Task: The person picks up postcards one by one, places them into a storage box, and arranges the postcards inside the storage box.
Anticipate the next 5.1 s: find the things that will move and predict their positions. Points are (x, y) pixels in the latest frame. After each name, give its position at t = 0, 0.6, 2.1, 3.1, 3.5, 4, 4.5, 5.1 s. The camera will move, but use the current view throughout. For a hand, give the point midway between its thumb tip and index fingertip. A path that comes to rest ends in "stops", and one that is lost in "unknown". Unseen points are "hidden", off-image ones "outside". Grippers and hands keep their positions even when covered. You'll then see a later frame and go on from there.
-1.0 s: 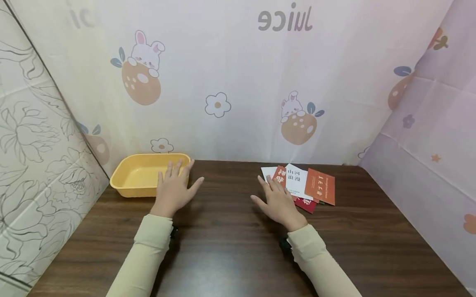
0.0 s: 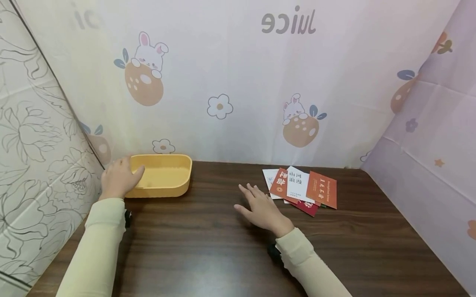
yellow plastic storage box: (153, 176) (153, 176) hidden (185, 190) (193, 193) (203, 196) (214, 199) (226, 201)
left hand: (142, 160) (128, 163) unknown
right hand: (244, 196) (233, 200) (241, 196) (273, 184) (285, 180) (296, 180) (306, 180) (318, 182)

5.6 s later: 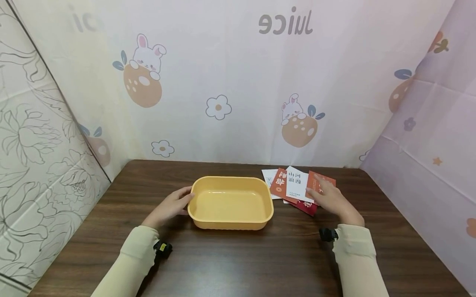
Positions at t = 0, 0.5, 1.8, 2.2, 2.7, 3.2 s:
right hand: (318, 183) (321, 182) (339, 190) (337, 191) (334, 191) (332, 191)

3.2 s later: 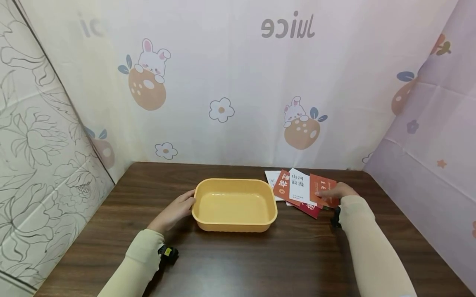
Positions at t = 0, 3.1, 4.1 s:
orange postcard with white lettering: (324, 191) (320, 182) (287, 178)
right hand: (336, 193) (338, 175) (302, 169)

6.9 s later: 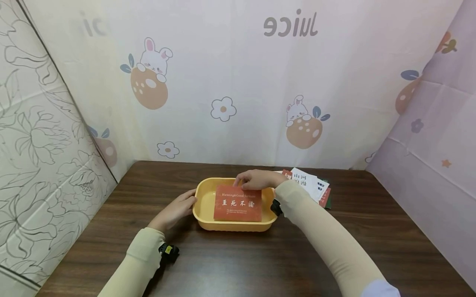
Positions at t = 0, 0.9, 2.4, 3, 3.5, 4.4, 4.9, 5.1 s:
right hand: (245, 189) (245, 197) (249, 192) (264, 180) (285, 180) (311, 183) (318, 183) (320, 184)

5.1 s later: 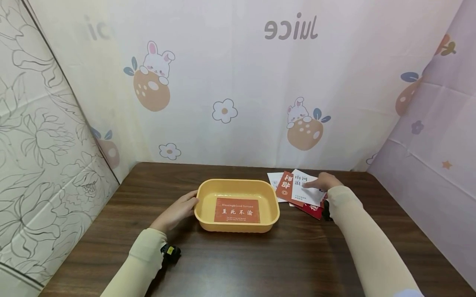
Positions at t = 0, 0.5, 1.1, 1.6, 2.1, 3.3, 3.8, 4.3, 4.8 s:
white postcard with four large dark characters: (307, 188) (306, 189) (306, 189) (307, 189) (308, 186) (311, 180) (305, 179) (297, 175) (281, 174)
right hand: (321, 185) (319, 189) (317, 190) (318, 190) (321, 187) (328, 174) (321, 170) (311, 166) (294, 163)

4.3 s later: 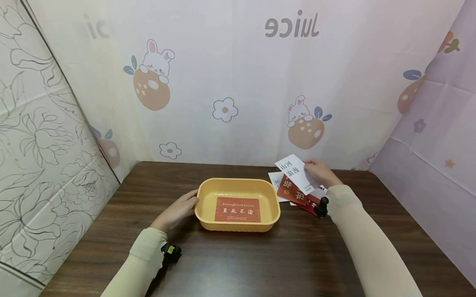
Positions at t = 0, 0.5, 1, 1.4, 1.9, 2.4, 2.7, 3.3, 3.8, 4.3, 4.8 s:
white postcard with four large dark characters: (297, 174) (282, 173) (270, 175) (261, 179) (252, 183) (245, 191) (241, 198) (239, 205) (239, 207) stops
right hand: (312, 165) (295, 162) (279, 163) (270, 165) (258, 170) (249, 178) (245, 185) (242, 193) (244, 196) stops

